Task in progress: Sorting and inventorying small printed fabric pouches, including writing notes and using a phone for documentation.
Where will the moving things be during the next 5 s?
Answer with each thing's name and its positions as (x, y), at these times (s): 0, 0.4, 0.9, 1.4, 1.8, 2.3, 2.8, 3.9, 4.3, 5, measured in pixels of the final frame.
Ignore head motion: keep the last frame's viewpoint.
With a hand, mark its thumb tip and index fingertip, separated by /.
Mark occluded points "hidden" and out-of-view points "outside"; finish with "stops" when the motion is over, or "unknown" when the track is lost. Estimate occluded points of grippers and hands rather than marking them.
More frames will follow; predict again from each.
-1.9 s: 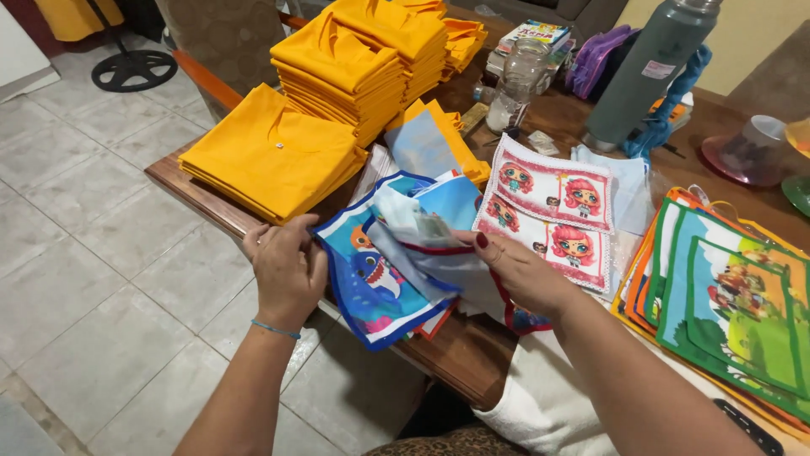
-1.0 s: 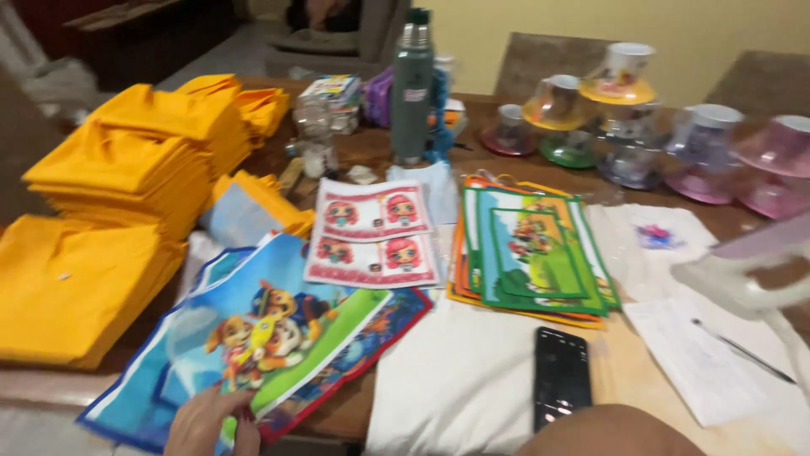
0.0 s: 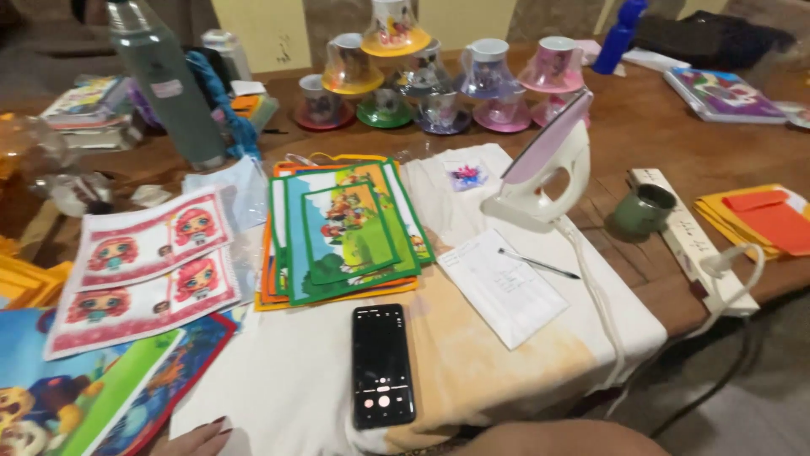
ballpoint pen: (539, 263) (537, 271) (570, 277) (568, 312) (580, 313) (564, 316) (558, 314) (564, 313) stops
left hand: (217, 449)/(241, 424) (379, 432)/(386, 385) (515, 387)/(511, 324) (503, 393)/(507, 331) stops

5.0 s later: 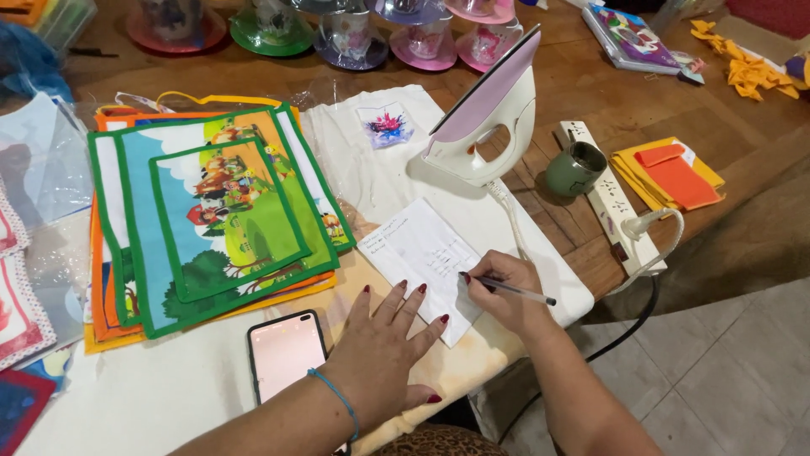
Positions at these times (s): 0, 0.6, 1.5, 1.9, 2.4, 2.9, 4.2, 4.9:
ballpoint pen: (509, 288) (510, 288) (511, 284) (475, 288) (483, 241) stops
green-trimmed farm print fabric set: (220, 218) (220, 218) (220, 218) (220, 218) (220, 218) (208, 214) (203, 202) (194, 194)
left hand: (443, 396)/(445, 321) (442, 397)/(445, 320) (442, 397)/(444, 320) (424, 389)/(431, 312) (187, 307)/(173, 252) (203, 312)/(192, 266) (150, 307)/(162, 279) (126, 274)/(142, 263)
right hand: (474, 285)/(472, 285) (474, 284)/(474, 284) (477, 279)/(477, 279) (504, 256)/(502, 252) (489, 253)/(489, 237) (310, 234)/(289, 216) (250, 249)/(251, 248) (261, 264)/(225, 243)

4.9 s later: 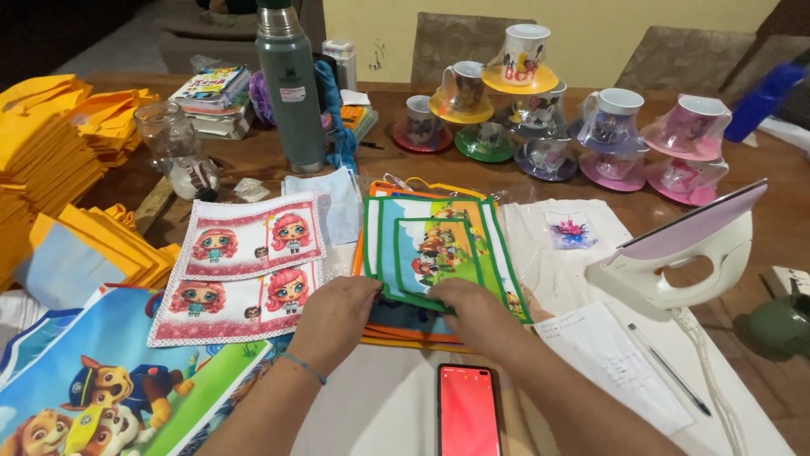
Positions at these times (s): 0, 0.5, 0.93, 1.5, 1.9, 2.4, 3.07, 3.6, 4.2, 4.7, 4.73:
green-trimmed farm print fabric set: (437, 253) (425, 210) (419, 213) stops
orange-trimmed PJ Masks cloths: (408, 317) (408, 317) (408, 317) (430, 233) (435, 231) (435, 231) (435, 231) (436, 233) (426, 257) (429, 288) (429, 288)
orange-trimmed PJ Masks pouch: hidden hidden hidden (429, 306) (429, 306) (424, 304) (408, 292) (383, 324) stops
left hand: (371, 294)/(378, 289) (380, 330)/(392, 300) (369, 323)/(387, 305) (378, 326)/(384, 298) (364, 332)/(383, 305) (362, 338)/(379, 305) (419, 350)/(400, 352) (414, 371)/(428, 332) (415, 376)/(426, 335) stops
right hand: (448, 316)/(429, 292) (460, 191)/(445, 189) (422, 265)/(421, 260) (455, 208)/(450, 200) (426, 240)/(420, 231) (461, 338)/(433, 316) (463, 305)/(449, 303) (497, 236)/(494, 226) (505, 289)/(483, 296) (443, 257)/(424, 224) (440, 254)/(423, 224)

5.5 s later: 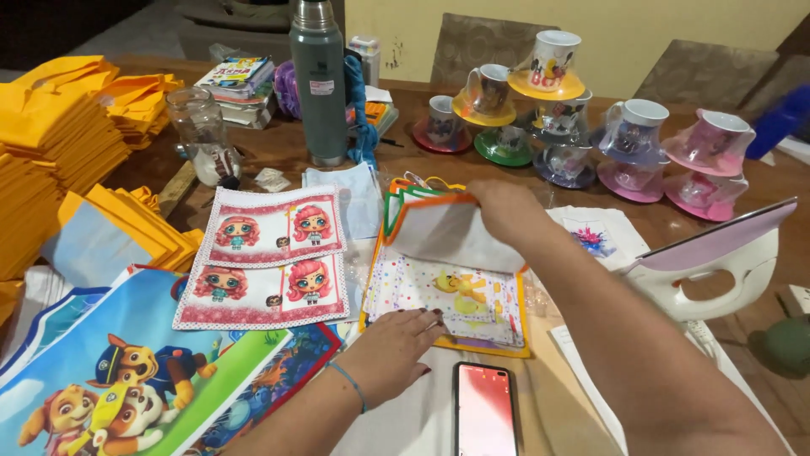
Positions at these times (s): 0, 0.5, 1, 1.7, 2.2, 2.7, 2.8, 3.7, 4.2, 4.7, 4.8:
orange-trimmed PJ Masks pouch: (453, 234) (437, 217) (499, 221) stops
small dotted pony cloth: (458, 291) (458, 291) (458, 291) (458, 287) (463, 287) (462, 227) (459, 223) (463, 219) (463, 219) hidden hidden
large dotted pony cloth: (395, 285) (395, 285) (395, 285) (395, 285) (395, 285) (395, 285) (395, 285) (455, 289) (453, 245) (455, 227) (455, 227)
white dotted pony pouch with name: hidden hidden hidden hidden hidden hidden hidden hidden (460, 303) (444, 288) (447, 289)
left hand: (428, 371)/(443, 328) (425, 365)/(437, 325) (394, 312)/(405, 298) (396, 308)/(404, 297) (396, 316)/(416, 301) (417, 322)/(421, 300) (417, 329)/(422, 306) (396, 313)/(409, 304) (410, 299)/(406, 284) (388, 318)/(409, 299) (385, 317)/(407, 299)
right hand: (496, 210)/(469, 209) (471, 201)/(452, 182) (501, 328)/(477, 297) (496, 320)/(481, 309) (497, 321)/(482, 311) (495, 209)/(496, 204) (494, 210)/(498, 207) (497, 334)/(480, 322) (488, 221)/(487, 219) (464, 326)/(455, 308) (470, 337)/(456, 314)

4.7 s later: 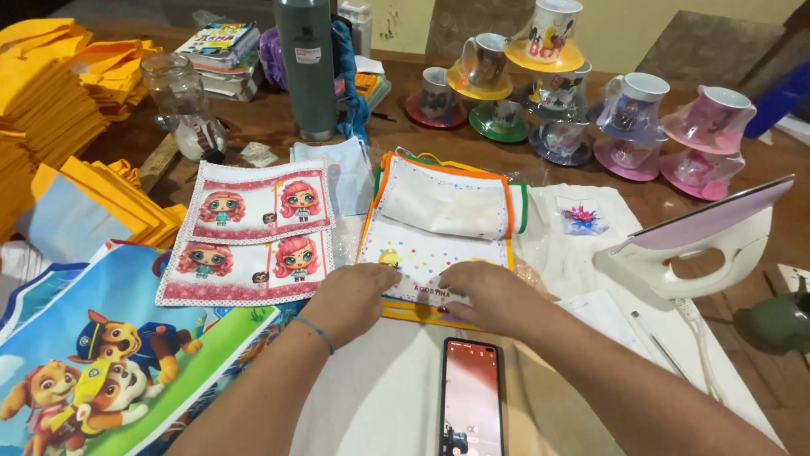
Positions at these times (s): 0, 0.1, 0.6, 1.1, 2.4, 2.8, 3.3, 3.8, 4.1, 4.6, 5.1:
white dotted pony pouch with name: (430, 266) (433, 267) (427, 248) (435, 200) (461, 185) (461, 185) (461, 185) (461, 185) (461, 185) hidden hidden
small yellow-trimmed Toy Story cloth: hidden hidden (447, 270) (447, 270) (456, 254) (452, 206) (452, 250) hidden hidden hidden hidden
large yellow-trimmed Toy Story cloth: hidden hidden (444, 289) (444, 289) (444, 289) (444, 289) (442, 265) (466, 215) (480, 219) hidden hidden
yellow-trimmed Toy Story pouch: hidden hidden (454, 314) (454, 314) (454, 314) (454, 314) (454, 314) (454, 281) (473, 261) (468, 197) (459, 199)
left hand: (374, 296)/(397, 277) (372, 295)/(395, 277) (381, 258)/(383, 251) (394, 297)/(409, 281) (401, 272)/(410, 257) (390, 302)/(406, 285) (387, 276)/(392, 263) (391, 311)/(413, 293) (410, 252)/(407, 247) (410, 164)/(406, 163) (429, 226)/(428, 194)
right hand: (451, 304)/(443, 286) (457, 314)/(443, 293) (459, 263)/(450, 261) (470, 189)/(467, 179) (455, 272)/(445, 261) (463, 214)/(460, 193) (468, 281)/(455, 272) (491, 212)/(495, 207) (495, 211)/(499, 209) (493, 210)/(489, 200) (477, 241)/(460, 213)

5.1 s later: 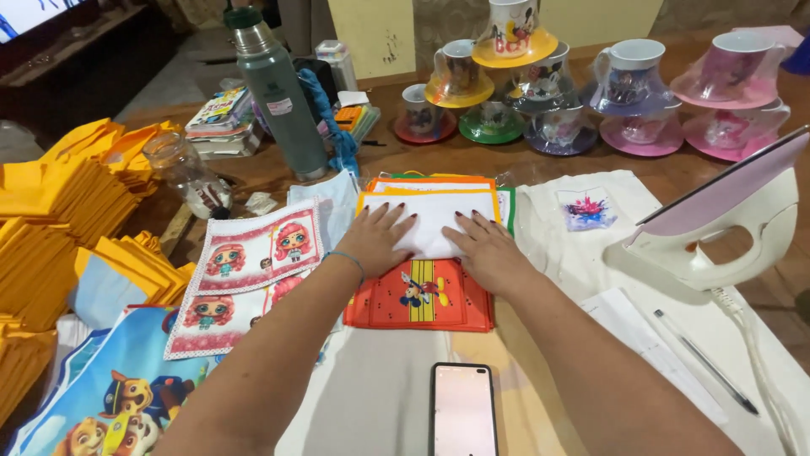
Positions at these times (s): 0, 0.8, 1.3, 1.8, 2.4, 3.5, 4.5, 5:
small red Mickey cloth: (423, 291) (423, 291) (407, 289) (422, 242) (398, 245) (405, 277) (418, 293) (418, 293)
large red Mickey cloth: (363, 301) (363, 301) (363, 301) (363, 301) (400, 261) (369, 280) stops
red Mickey pouch: hidden hidden hidden hidden (420, 306) (393, 296) (427, 327) (427, 327)
left hand: (414, 250)/(411, 217) (368, 322)/(374, 314) (361, 318)/(367, 309) (353, 322)/(360, 319) (356, 315)/(356, 295) (351, 304)/(349, 269) (386, 347)/(396, 312) (386, 349)/(396, 311)
right hand: (466, 258)/(445, 232) (416, 334)/(402, 302) (428, 314)/(419, 308) (455, 236)/(453, 231) (447, 257)/(439, 249) (428, 306)/(423, 301) (477, 236)/(489, 214) (474, 237)/(489, 229)

